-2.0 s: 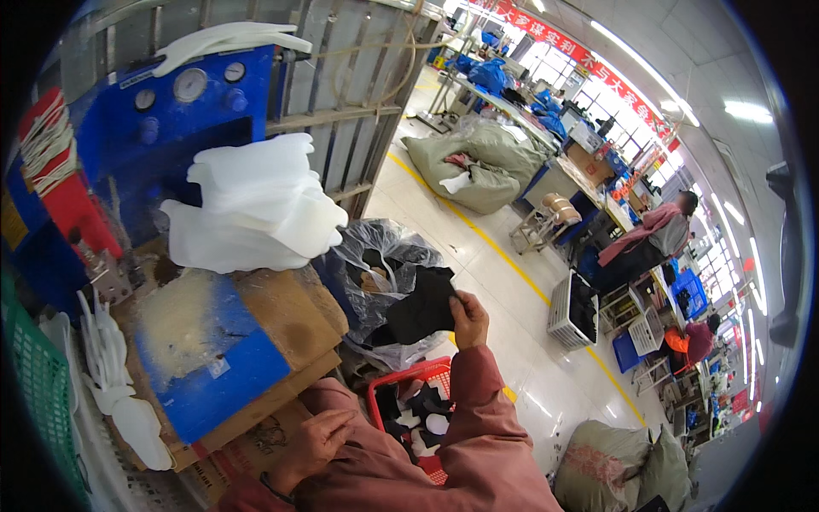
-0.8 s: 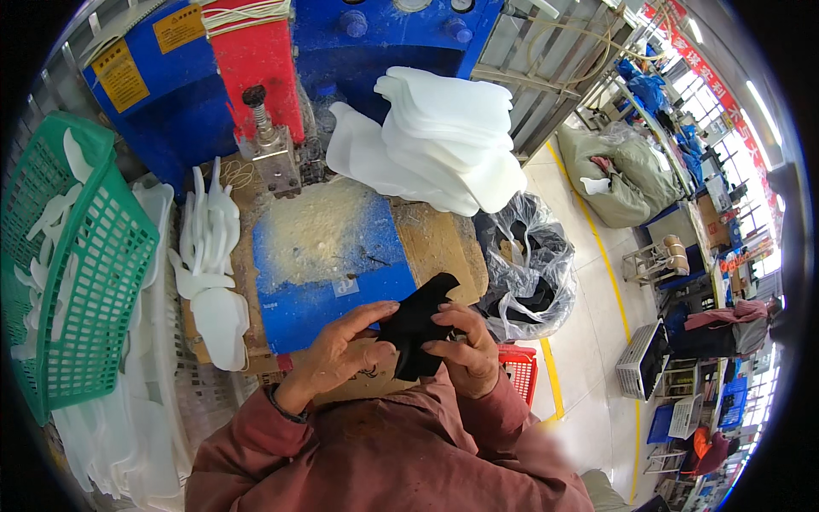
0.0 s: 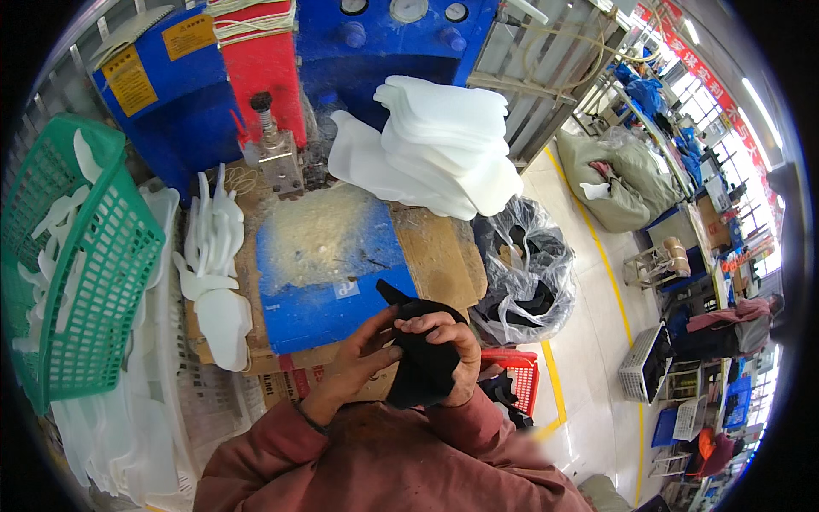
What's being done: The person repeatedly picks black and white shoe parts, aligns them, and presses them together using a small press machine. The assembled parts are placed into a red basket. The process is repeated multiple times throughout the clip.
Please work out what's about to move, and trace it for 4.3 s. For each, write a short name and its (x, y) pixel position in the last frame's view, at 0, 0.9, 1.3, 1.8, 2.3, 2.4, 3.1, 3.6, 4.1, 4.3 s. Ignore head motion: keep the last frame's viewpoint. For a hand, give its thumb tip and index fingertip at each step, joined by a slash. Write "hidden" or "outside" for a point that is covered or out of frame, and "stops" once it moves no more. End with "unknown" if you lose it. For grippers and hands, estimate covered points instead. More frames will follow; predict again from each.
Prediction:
black fabric shoe piece: (422, 356) (392, 329) (359, 306) (357, 305) (338, 256) (332, 250) (340, 227) (299, 237) (309, 265) (322, 267)
left hand: (396, 350)/(392, 308) (349, 321)/(353, 301) (377, 362)/(392, 343) (376, 361)/(386, 350) (360, 324)/(367, 307) (353, 315)/(361, 298) (352, 277)/(361, 258) (323, 292)/(331, 273) (334, 331)/(345, 311) (345, 336)/(357, 314)
right hand: (431, 350)/(430, 345) (470, 339)/(455, 334) (376, 349)/(376, 312) (405, 293)/(348, 294) (388, 235)/(331, 223) (379, 225)/(325, 216) (380, 187)/(329, 169) (345, 195)/(297, 191) (346, 229)/(293, 236) (361, 233)/(306, 239)

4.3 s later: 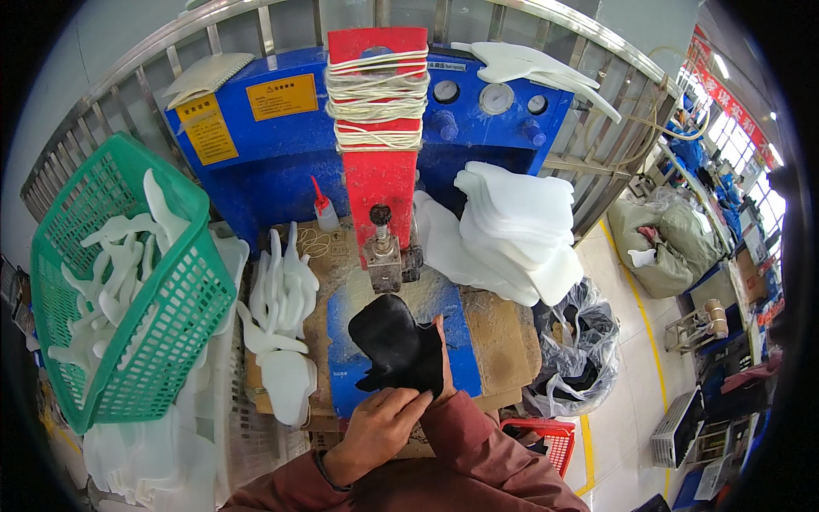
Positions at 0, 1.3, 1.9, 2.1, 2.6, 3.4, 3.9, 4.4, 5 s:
black fabric shoe piece: (398, 347) (390, 328) (382, 338) (387, 345) (409, 357) (407, 347) (438, 343) (474, 366) (443, 369)
left hand: (414, 411)/(429, 394) (399, 386)/(414, 369) (402, 401)/(412, 384) (399, 409)/(405, 390) (321, 401)/(323, 387) (315, 402)/(317, 391) (313, 398)/(314, 387) (276, 380)/(276, 366) (281, 363)/(281, 350)
right hand: (435, 316)/(383, 317) (433, 297)/(380, 290) (429, 310)/(377, 307) (433, 320)/(378, 317) (447, 324)/(389, 322) (441, 321)/(394, 310) (445, 337)/(421, 308) (503, 333)/(457, 323) (484, 338)/(439, 339)

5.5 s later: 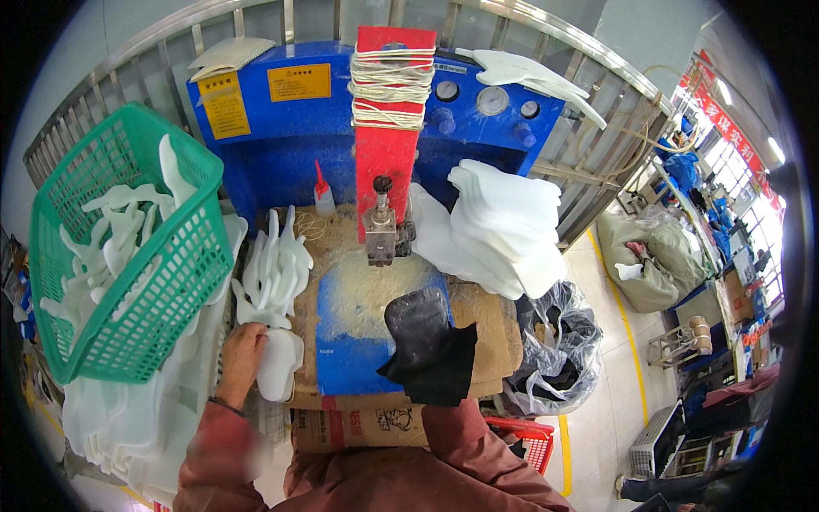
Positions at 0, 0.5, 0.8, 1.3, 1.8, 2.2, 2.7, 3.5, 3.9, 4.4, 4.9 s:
black fabric shoe piece: (429, 346) (410, 333) (421, 367) (414, 372) (411, 379) (406, 377) (402, 372) (427, 365) (435, 365) (438, 387) (439, 390)
white foam shoe pad: (279, 361) (278, 357) (383, 358) (391, 356) (388, 354) (384, 357) (379, 355) (379, 341) (381, 334) (413, 357) (411, 359)
left hand: (263, 340)/(262, 331) (244, 355)/(244, 346) (351, 341)/(353, 327) (357, 331)/(359, 322) (364, 328)/(362, 318) (364, 329)/(361, 320) (362, 332)/(363, 313) (395, 359)/(398, 343) (397, 362)/(404, 343) (380, 357)/(376, 352) (380, 354)/(374, 357)
right hand: (450, 331)/(409, 316) (447, 313)/(396, 294) (444, 327)/(375, 323) (438, 335)/(383, 331) (430, 339)/(383, 337) (425, 344)/(380, 342) (419, 348)/(383, 343) (406, 361)/(382, 343) (395, 373)/(383, 346) (466, 348)/(416, 335) (469, 356)/(415, 340)

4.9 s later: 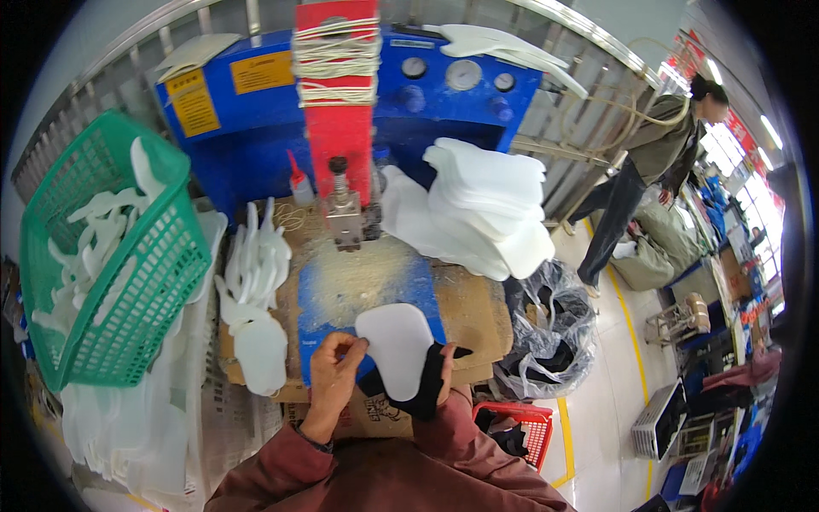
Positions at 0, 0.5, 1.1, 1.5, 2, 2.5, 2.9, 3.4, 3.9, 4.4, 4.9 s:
black fabric shoe piece: (429, 378) (400, 381) (420, 366) (471, 373) (478, 392) (483, 410) (505, 456) (498, 437) stops
white foam shoe pad: (397, 347) (371, 339) (385, 327) (451, 328) (467, 331) (489, 372) (519, 422) (512, 430) stops
left hand: (362, 343)/(357, 346) (346, 337)/(341, 341) (370, 322)/(367, 313) (442, 331)/(438, 289) (507, 410)/(505, 345) (495, 469)/(504, 428) (492, 469)/(505, 459) (460, 431)/(470, 424) (427, 418)/(435, 400) (314, 395)/(317, 377) (326, 389)/(329, 374)
right hand: (453, 341)/(397, 327) (422, 332)/(382, 323) (452, 337)/(412, 327) (500, 359)/(461, 338) (499, 374)/(474, 339) (528, 388)/(501, 372) (547, 436)/(536, 425) (525, 463)/(515, 463) (558, 400)/(549, 390) (500, 346)/(496, 336) (508, 363)/(503, 357)

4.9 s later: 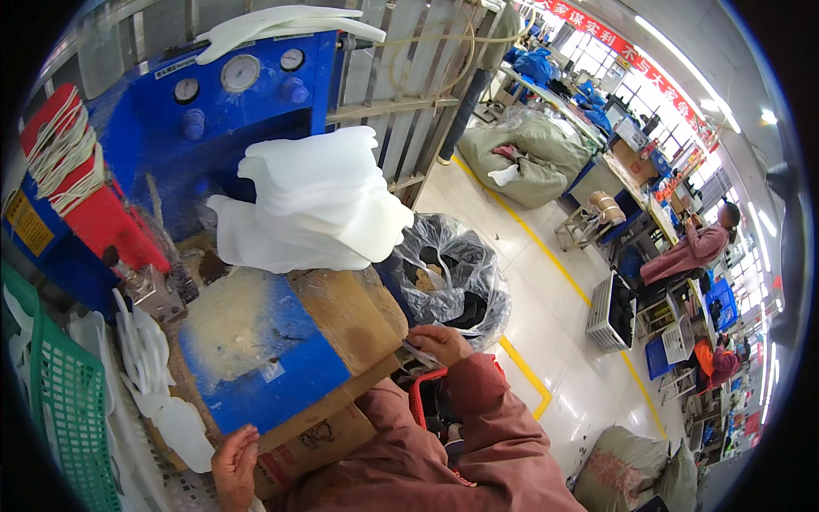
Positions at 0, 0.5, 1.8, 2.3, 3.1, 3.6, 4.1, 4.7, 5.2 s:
stack of black fabric pieces: hidden hidden (476, 318) (476, 318) (476, 318) (472, 319) (463, 332) (487, 315) (409, 316)
left hand: (251, 444)/(247, 429) (272, 444)/(271, 429) (338, 422)/(337, 409) (347, 418)/(346, 405) (351, 416)/(352, 402) (355, 416)/(355, 402) (353, 422)/(351, 409) (351, 426)/(350, 412) (348, 435)/(347, 419)
right hand: (416, 342)/(409, 336) (462, 325)/(458, 323) (478, 328)/(492, 313) (481, 325)/(494, 317) (476, 326)/(475, 316) (447, 331)/(476, 320) (459, 343)/(462, 333) (491, 329)/(492, 328) (423, 307)/(421, 299)

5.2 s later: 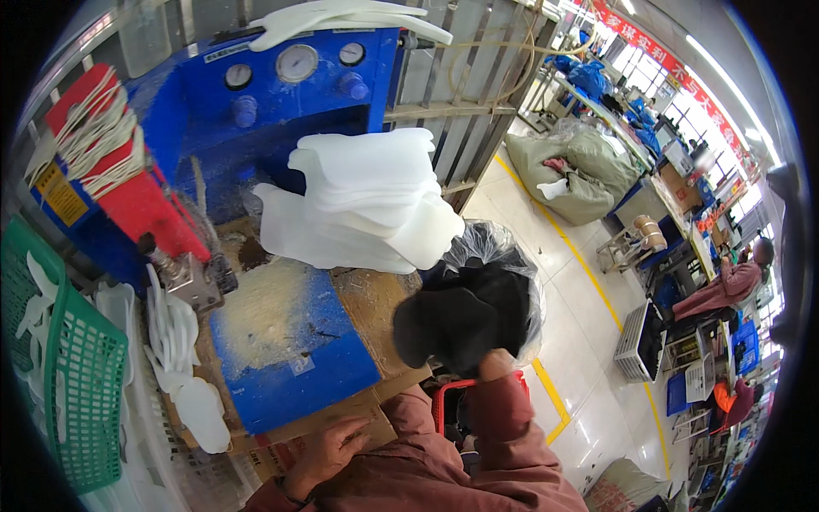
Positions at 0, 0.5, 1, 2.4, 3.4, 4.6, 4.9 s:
stack of black fabric pieces: (448, 326) (417, 318) (400, 316) stops
black fabric shoe piece: hidden hidden hidden (321, 431) (269, 383) (266, 342) (266, 325)
left hand: (368, 437)/(369, 420) (347, 437)/(348, 417) (341, 315)/(323, 287) (245, 459)/(224, 436) (280, 423)/(275, 407) (309, 401)/(311, 383) (296, 385)/(299, 366)
right hand: (462, 319)/(461, 309) (449, 340)/(449, 335) (423, 342)/(417, 348) (329, 384)/(314, 375) (314, 381)/(282, 377) (317, 306)/(255, 299) (311, 285)/(254, 274)

